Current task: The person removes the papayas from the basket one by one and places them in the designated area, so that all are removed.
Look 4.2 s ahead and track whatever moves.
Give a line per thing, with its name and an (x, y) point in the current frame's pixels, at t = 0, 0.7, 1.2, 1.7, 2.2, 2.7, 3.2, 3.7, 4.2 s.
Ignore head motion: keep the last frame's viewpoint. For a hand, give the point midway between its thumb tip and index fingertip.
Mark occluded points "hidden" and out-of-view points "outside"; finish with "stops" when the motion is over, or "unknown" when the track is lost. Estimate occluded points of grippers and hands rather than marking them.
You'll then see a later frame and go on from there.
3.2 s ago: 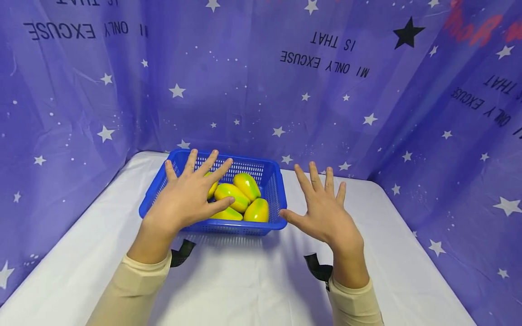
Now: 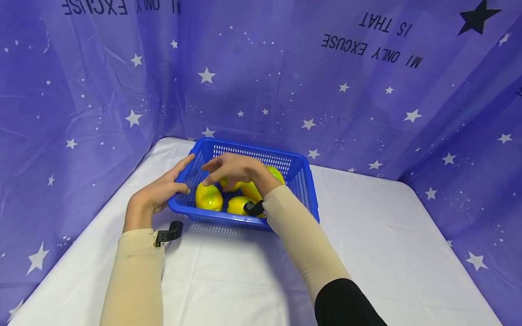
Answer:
yellow-green papaya: (208, 197) (208, 200) (209, 199) (210, 193) (224, 164) (264, 140) (304, 141) (329, 158) (333, 180)
right hand: (200, 177) (195, 193) (195, 196) (197, 189) (214, 156) (259, 132) (302, 133) (327, 152) (331, 173)

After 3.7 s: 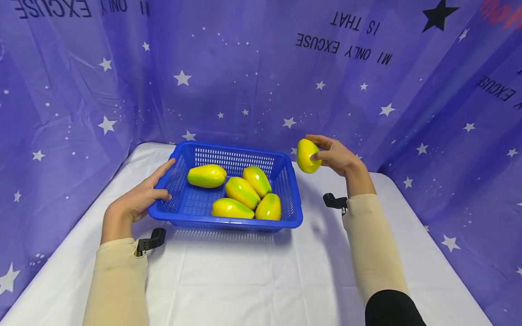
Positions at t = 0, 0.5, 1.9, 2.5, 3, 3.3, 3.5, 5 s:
yellow-green papaya: (308, 156) (314, 176) (314, 186) stops
right hand: (307, 149) (312, 170) (312, 175) (310, 144) (281, 128) (249, 131) (234, 137) (199, 173)

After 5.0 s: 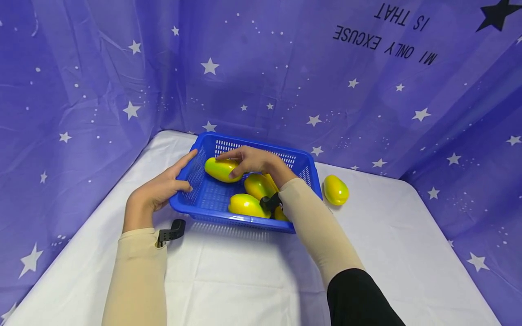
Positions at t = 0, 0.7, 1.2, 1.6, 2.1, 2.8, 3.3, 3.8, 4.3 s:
yellow-green papaya: (223, 169) (224, 169) (224, 168) (223, 154) (249, 136) (308, 134) (342, 152) (364, 171) (368, 184)
right hand: (221, 167) (222, 167) (222, 166) (226, 152) (253, 135) (312, 133) (345, 151) (366, 169) (370, 182)

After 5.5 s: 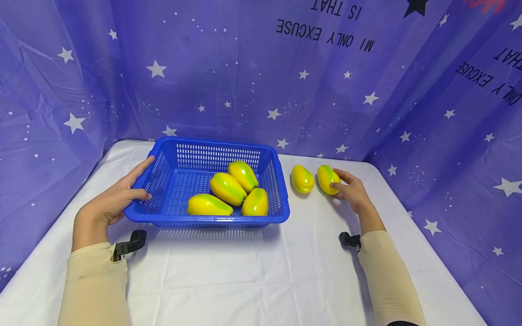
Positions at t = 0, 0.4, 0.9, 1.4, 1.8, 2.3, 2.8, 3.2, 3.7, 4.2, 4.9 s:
right hand: (333, 177) (333, 177) (336, 174) (332, 155) (309, 135) (265, 125) (230, 133) (212, 146) (208, 173) (209, 187) (209, 184)

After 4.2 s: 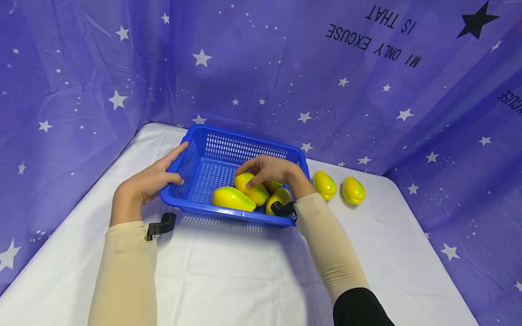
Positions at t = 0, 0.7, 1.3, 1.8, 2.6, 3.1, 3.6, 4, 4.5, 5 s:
yellow-green papaya: (251, 189) (250, 185) (250, 183) (250, 178) (251, 166) (275, 156) (303, 155) (320, 154) (343, 159) (368, 168)
right hand: (239, 182) (240, 179) (240, 175) (241, 169) (245, 153) (273, 142) (303, 142) (320, 142) (344, 147) (370, 157)

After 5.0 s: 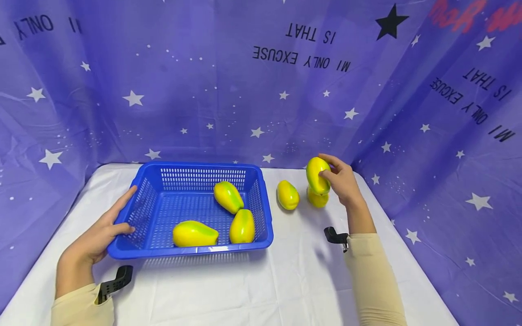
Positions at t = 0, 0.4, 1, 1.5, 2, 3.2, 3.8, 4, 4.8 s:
yellow-green papaya: (318, 175) (334, 180) (346, 188) (346, 196) (349, 203) (348, 205) (352, 207) stops
right hand: (319, 164) (335, 168) (348, 177) (348, 185) (351, 191) (352, 186) (347, 158) (334, 151) (274, 142)

